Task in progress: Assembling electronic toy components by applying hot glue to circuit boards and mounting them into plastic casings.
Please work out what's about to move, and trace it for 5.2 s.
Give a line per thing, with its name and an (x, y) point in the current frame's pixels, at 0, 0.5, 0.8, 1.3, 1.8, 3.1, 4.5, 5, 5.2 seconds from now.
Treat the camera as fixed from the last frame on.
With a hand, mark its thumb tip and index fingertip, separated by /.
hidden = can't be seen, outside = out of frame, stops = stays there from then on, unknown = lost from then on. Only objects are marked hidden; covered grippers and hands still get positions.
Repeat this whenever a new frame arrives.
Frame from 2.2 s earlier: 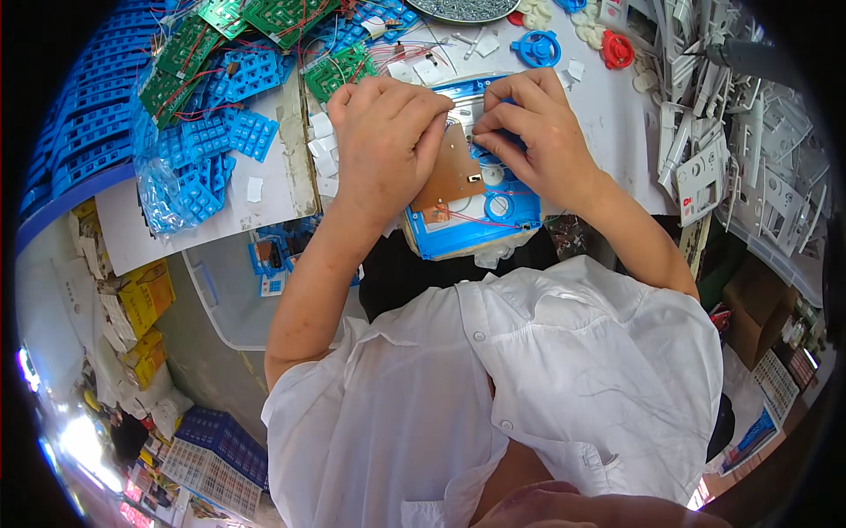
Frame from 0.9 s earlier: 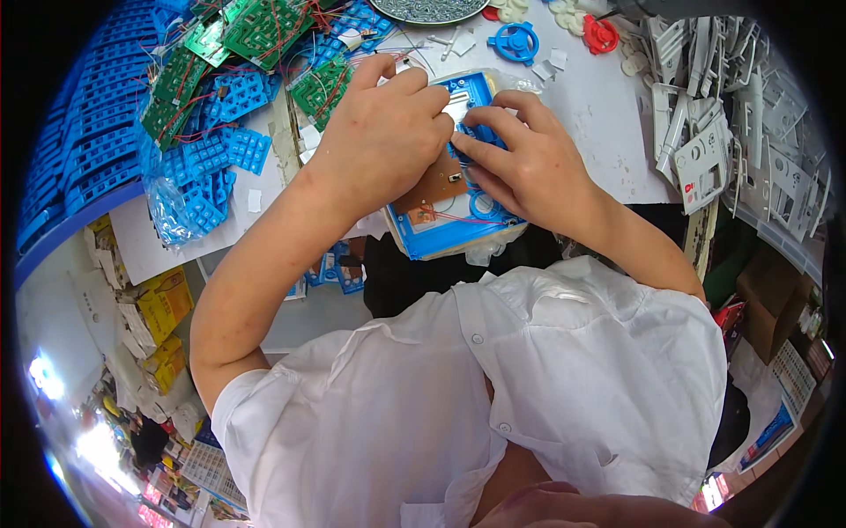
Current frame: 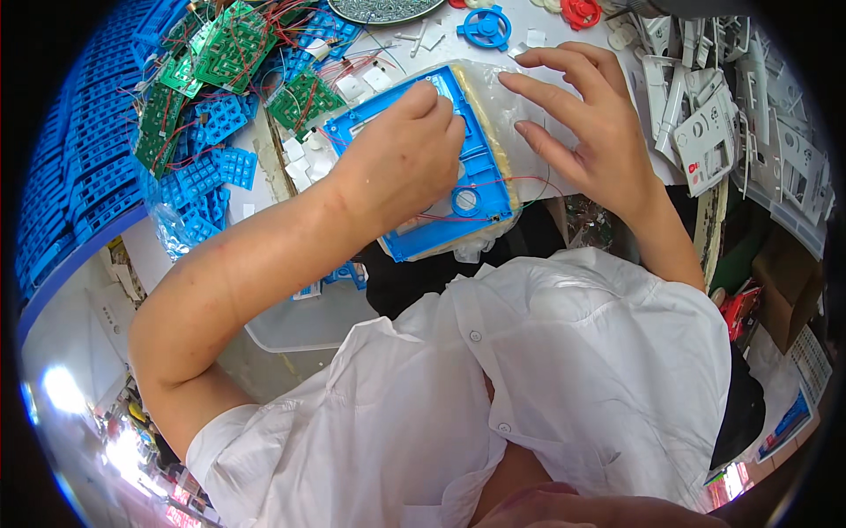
blue toy casing with brown circuit board: (443, 198) (426, 170) (419, 170) (422, 170) (418, 171) (415, 167) (413, 167) stops
small switch with colored wires: hidden hidden hidden hidden hidden (338, 79) (362, 139) (367, 132) (378, 126)
left hand: (422, 159)/(416, 152) (414, 121)/(401, 112) (408, 118)/(399, 115) (405, 120)/(398, 116) (412, 112)/(409, 108) (330, 91)/(323, 101) (359, 146)/(344, 124) (381, 140)/(344, 116) (381, 138)/(365, 126)
right hand: (533, 121)/(501, 78) (509, 136)/(484, 103) (456, 166)/(433, 138) (452, 165)/(433, 139) (455, 165)/(433, 136) (467, 162)/(440, 142) (419, 66)/(399, 27) (384, 139)/(374, 121) (392, 129)/(383, 113)

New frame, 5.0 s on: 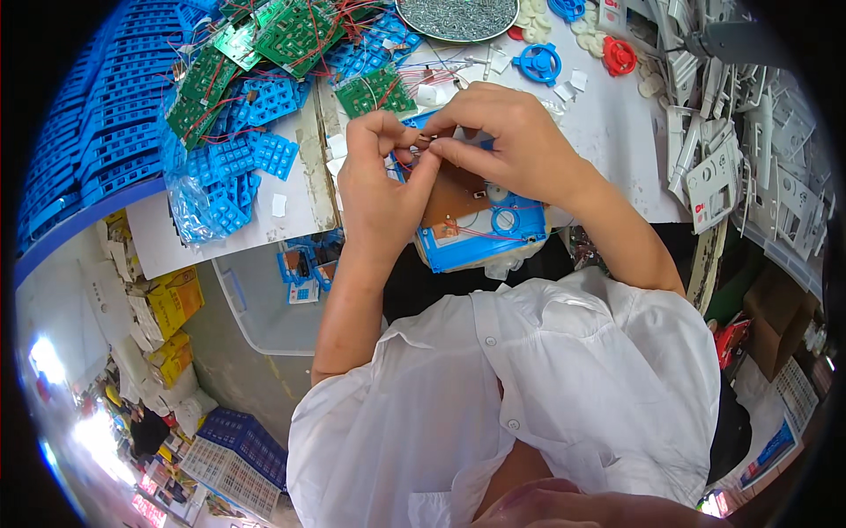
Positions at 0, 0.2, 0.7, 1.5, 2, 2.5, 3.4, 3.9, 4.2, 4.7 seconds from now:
blue toy casing with brown circuit board: (465, 189) (465, 189) (465, 189) (465, 179) (469, 179) (470, 183) (455, 207) stops
black plastic roller mechanism: hidden hidden hidden hidden hidden hidden (477, 173) (469, 180) (467, 182) (460, 192)
small switch with colored wires: (424, 141) (435, 137) (436, 128) (434, 142) hidden hidden (438, 154) (453, 165) (454, 166) hidden
left hand: (433, 151)/(403, 121) (433, 149)/(420, 135) (425, 140)/(423, 134) (429, 152)/(427, 146) (461, 178)/(458, 167) (459, 175)/(457, 168) (423, 164)/(424, 157) (439, 175)/(438, 169) (437, 173)/(436, 165) (437, 177)/(433, 171)
right hand: (443, 150)/(434, 132) (451, 142)/(444, 126) (456, 135)/(446, 117) (496, 40)/(464, 11) outside unknown

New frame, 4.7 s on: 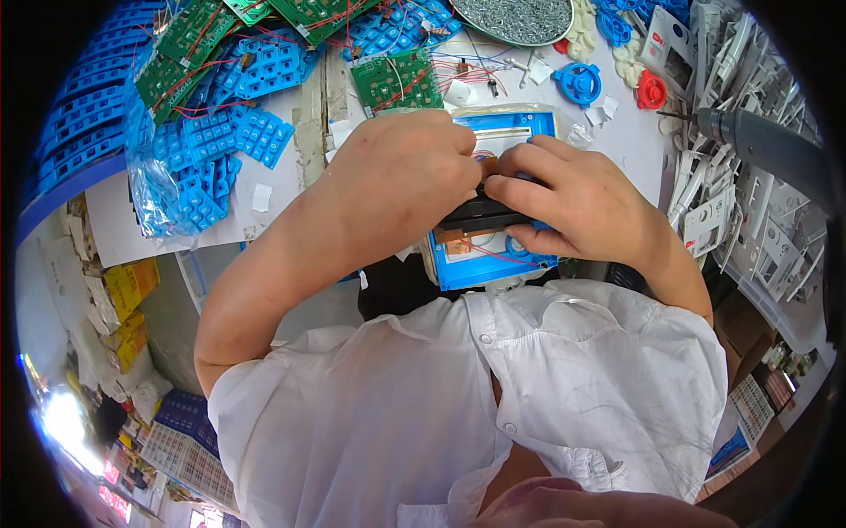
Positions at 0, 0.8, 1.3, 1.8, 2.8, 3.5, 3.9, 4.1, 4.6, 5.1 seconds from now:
black plastic roller mechanism: (482, 210) (481, 213) (480, 220) (479, 230) (477, 233) (478, 229) (485, 224) (482, 221) stops
gray electric screwdriver: (773, 145) (773, 145) (773, 145) (773, 145) (773, 145) (773, 145) (773, 145) (773, 145) (788, 161) (761, 247)
left hand: (459, 190)/(456, 183) (469, 179)/(452, 181) (469, 185)/(459, 177) (469, 197)/(466, 186) (467, 190)/(455, 185) (466, 187)/(461, 186) (455, 155)/(459, 147) (494, 83)/(488, 77) outside (513, 188)/(527, 178)
right hand: (523, 230)/(496, 187) (518, 224)/(497, 186) (519, 240)/(495, 194) (515, 246)/(498, 206) (507, 242)/(489, 206) (508, 249)/(487, 201) (507, 248)/(496, 190) (504, 248)/(504, 190) unknown

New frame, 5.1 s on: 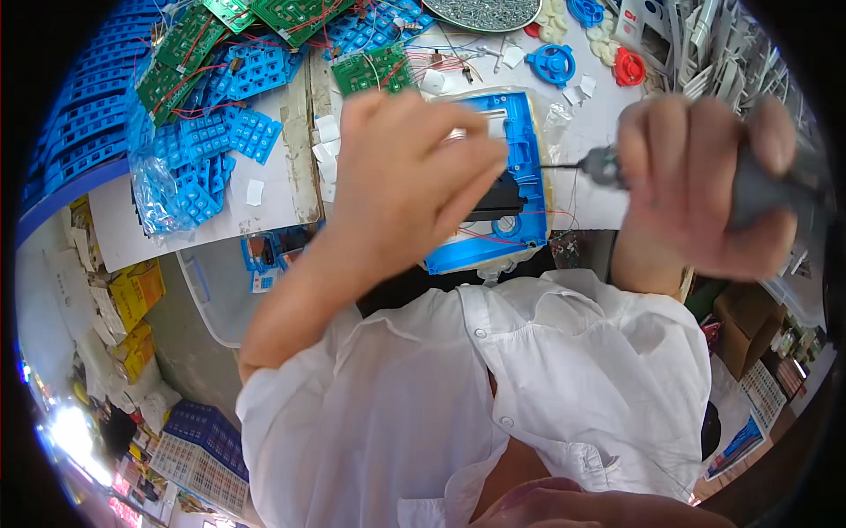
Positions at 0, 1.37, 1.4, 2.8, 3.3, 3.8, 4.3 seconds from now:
blue toy casing with brown circuit board: (496, 198) (496, 198) (496, 198) (496, 198) (496, 198) (474, 186) (472, 188)
black plastic roller mechanism: (494, 199) (456, 203) (455, 203) (463, 156) (451, 125) (463, 123) (458, 126)
gray electric screwdriver: (740, 178) (603, 255) (602, 258) (769, 116) stops
left hand: (486, 161)/(497, 148) (456, 231)/(441, 188) (457, 231)/(442, 188) (444, 184)/(428, 143) (416, 166)/(393, 122) (433, 183)/(430, 134) (434, 187)/(432, 131)
right hand: (776, 249)/(762, 144) (531, 299)/(507, 198) (527, 298)/(506, 197) (632, 279)/(792, 214) (498, 144)/(463, 100) (507, 138)/(474, 95) (507, 135)/(469, 96)

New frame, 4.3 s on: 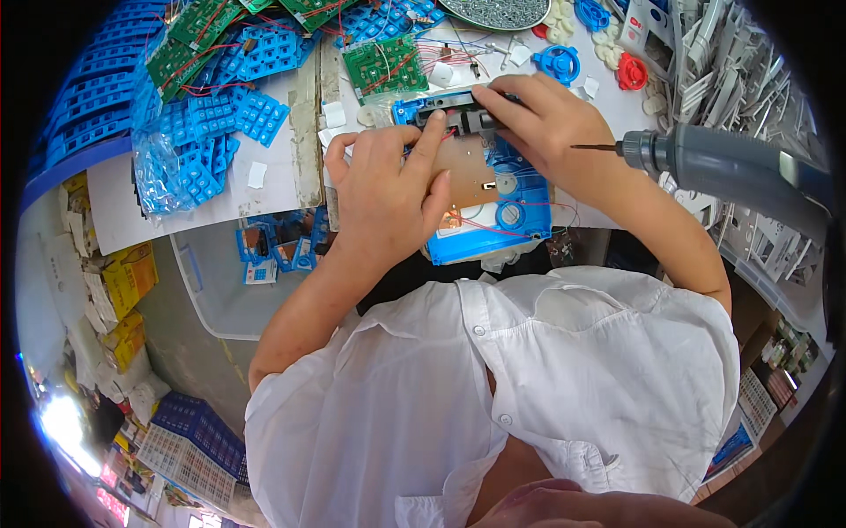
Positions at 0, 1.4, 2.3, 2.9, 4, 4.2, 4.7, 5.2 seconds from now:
blue toy casing with brown circuit board: (477, 177) (503, 179) (488, 175) (481, 180) (290, 304) (287, 285) hidden hidden
black plastic roller mechanism: (465, 117) hidden (502, 112) (487, 113) (265, 292) hidden hidden hidden
gray electric screwdriver: (734, 165) (749, 175) (683, 91) (677, 45) (754, 90) stops
round blue plastic dial: (592, 15) (592, 15) (592, 15) (592, 15) (592, 15) (592, 15) outside (543, 140)
left hand: (437, 177)/(439, 122) (523, 122)/(525, 114) (487, 134)/(492, 111) (485, 130)/(489, 81) (268, 299)/(255, 298) (281, 291)/(287, 295) (308, 248)/(302, 243) (378, 186)/(381, 165)
right hand: (512, 130)/(477, 89) (742, 191)/(749, 94) (575, 66)/(583, 26) (565, 36)/outside (498, 174)/(478, 145) (483, 107)/(472, 82) outside (568, 166)/(569, 154)

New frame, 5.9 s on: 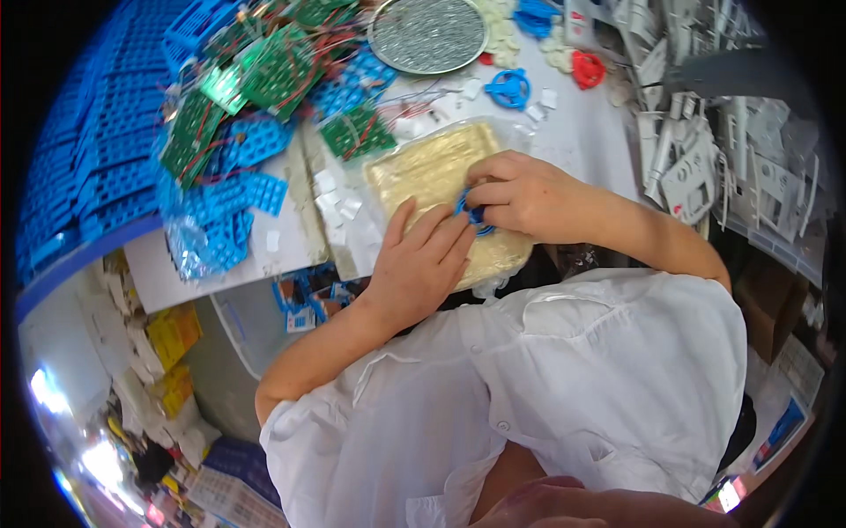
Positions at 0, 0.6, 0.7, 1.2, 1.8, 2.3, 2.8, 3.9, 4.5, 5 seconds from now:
blue panel with keypad holes: (202, 33) (202, 33) (202, 33) (215, 15) (289, 42) (395, 165) (396, 172) (463, 176) (425, 169) (435, 149)
white printed toy faceplate: hidden hidden hidden hidden hidden hidden (716, 138) (398, 184) (395, 223) (407, 222)
left hand: (460, 261)/(474, 231) (462, 261)/(484, 229) (459, 263)/(481, 230) (200, 38)/(180, 52) (251, 105)/(241, 73) (379, 215)/(372, 186) (384, 222)/(366, 188) (339, 243)/(369, 192) (346, 228)/(318, 188) (359, 227)/(333, 185)
right hand: (503, 224)/(489, 213) (637, 69)/(643, 48) (634, 66)/(637, 45) (645, 39)/(652, 29) outside unknown

